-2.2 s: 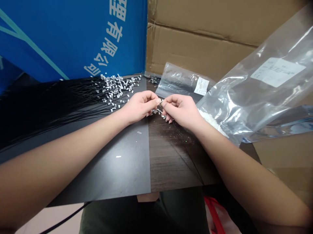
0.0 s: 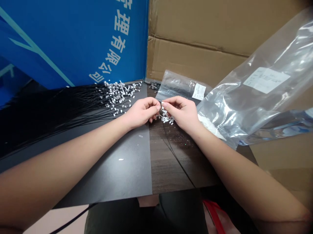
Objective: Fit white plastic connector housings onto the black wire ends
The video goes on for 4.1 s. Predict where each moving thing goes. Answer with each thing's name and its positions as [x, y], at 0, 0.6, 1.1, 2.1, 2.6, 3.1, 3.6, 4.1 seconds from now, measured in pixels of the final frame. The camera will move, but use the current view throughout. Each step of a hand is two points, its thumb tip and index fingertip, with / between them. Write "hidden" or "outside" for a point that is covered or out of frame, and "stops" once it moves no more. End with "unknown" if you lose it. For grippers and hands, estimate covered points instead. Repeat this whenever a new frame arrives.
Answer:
black wire pair: [172, 150] [167, 150] [166, 149] [163, 149] [162, 150] [161, 151] [162, 151] [159, 151]
right hand: [162, 104]/[162, 104] [162, 104]/[164, 106] [161, 106]/[165, 108] [161, 108]/[166, 109] [161, 108]/[165, 109] [161, 108]/[165, 109] [162, 109]/[165, 109] [158, 112]/[163, 114]

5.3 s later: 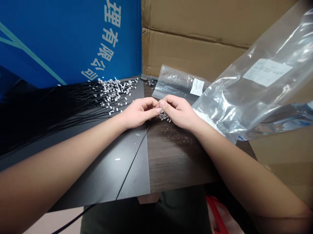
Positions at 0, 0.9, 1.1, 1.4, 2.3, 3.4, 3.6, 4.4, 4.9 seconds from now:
black wire pair: [137, 151] [126, 149] [127, 151] [118, 150] [113, 149] [129, 140] [128, 149] [127, 141] [125, 115]
white connector housing: hidden hidden hidden [158, 107] [159, 105] [158, 107] [159, 106] [165, 74] [170, 46]
left hand: [165, 112]/[157, 113] [158, 112]/[156, 113] [157, 112]/[156, 113] [157, 111]/[156, 111] [160, 110]/[157, 114] [159, 111]/[156, 114] [161, 109]/[157, 111] [158, 112]/[156, 113] [150, 83]/[147, 86]
right hand: [157, 102]/[161, 111] [160, 109]/[161, 115] [163, 109]/[163, 114] [171, 102]/[168, 107] [161, 106]/[162, 111] [176, 92]/[178, 99] [168, 99]/[170, 106] [176, 88]/[178, 97] [177, 83]/[177, 93]

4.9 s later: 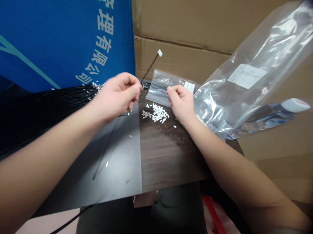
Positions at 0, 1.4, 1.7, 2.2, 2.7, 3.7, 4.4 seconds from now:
black wire pair: [119, 118] [84, 124] stops
white connector housing: [160, 53] [129, 115] stops
left hand: [141, 87]/[138, 90] [187, 178]/[181, 178] [184, 177]/[182, 179] [184, 176]/[184, 178] [186, 174]/[185, 176] stops
right hand: [168, 87]/[169, 96] [154, 95]/[152, 96] [145, 90]/[145, 86] [152, 89]/[152, 89] [150, 86]/[151, 87] [145, 81]/[144, 84] [154, 46]/[161, 47]

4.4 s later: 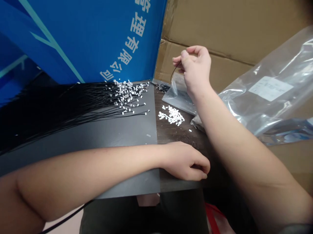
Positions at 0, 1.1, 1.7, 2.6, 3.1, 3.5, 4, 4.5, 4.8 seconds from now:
black wire pair: [173, 73] hidden [172, 158] [175, 162] [171, 151] [182, 152] [183, 153] [175, 155] [176, 152]
left hand: [206, 178]/[203, 178] [207, 171]/[208, 170] [183, 109]/[190, 121] [185, 120]/[180, 128] [193, 138]/[187, 145] [194, 156]/[189, 162] [188, 143]/[183, 151] [186, 113]/[177, 119] [184, 120]/[177, 124]
right hand: [181, 50]/[187, 51] [279, 60]/[254, 55] [187, 102]/[181, 96] [175, 111]/[169, 113] [206, 82]/[196, 88] [197, 84]/[192, 94] [188, 90]/[185, 98] [183, 98]/[182, 104] [180, 100]/[174, 104]

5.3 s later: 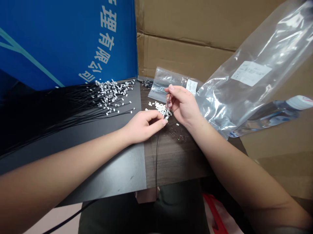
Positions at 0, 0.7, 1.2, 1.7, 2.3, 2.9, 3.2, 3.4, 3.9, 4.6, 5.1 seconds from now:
black wire pair: [157, 143] [168, 145] [168, 145] [167, 146] [167, 146] [167, 149] stops
left hand: [167, 123]/[162, 127] [153, 112]/[152, 113] [141, 101]/[142, 102] [137, 95]/[135, 96] [150, 113]/[144, 113] [149, 113]/[145, 112] [150, 113]/[150, 109] [151, 115]/[153, 113] stops
right hand: [167, 83]/[166, 91] [182, 77]/[181, 88] [180, 78]/[179, 89] [177, 82]/[177, 91] [170, 87]/[171, 94] [165, 91]/[166, 98] [163, 92]/[165, 98] [163, 93]/[165, 100] stops

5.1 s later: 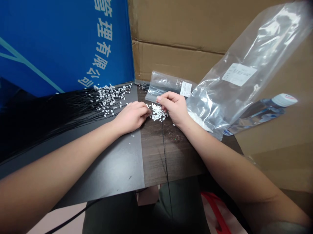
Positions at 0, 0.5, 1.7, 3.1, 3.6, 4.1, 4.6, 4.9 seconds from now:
black wire pair: [165, 151] [165, 151] [163, 151] [185, 149] [182, 149] stops
white connector housing: hidden hidden [145, 105] [145, 111] [143, 112] [144, 110] stops
left hand: [148, 115]/[150, 117] [148, 115]/[151, 117] [143, 105]/[148, 105] [149, 114]/[142, 99] [148, 114]/[142, 103] [148, 111]/[146, 113] stops
right hand: [156, 97]/[160, 104] [156, 97]/[160, 104] [153, 96]/[156, 104] [145, 112]/[146, 112] [144, 113]/[144, 113] [146, 110]/[145, 112] [148, 110]/[144, 112] [146, 109]/[145, 109]

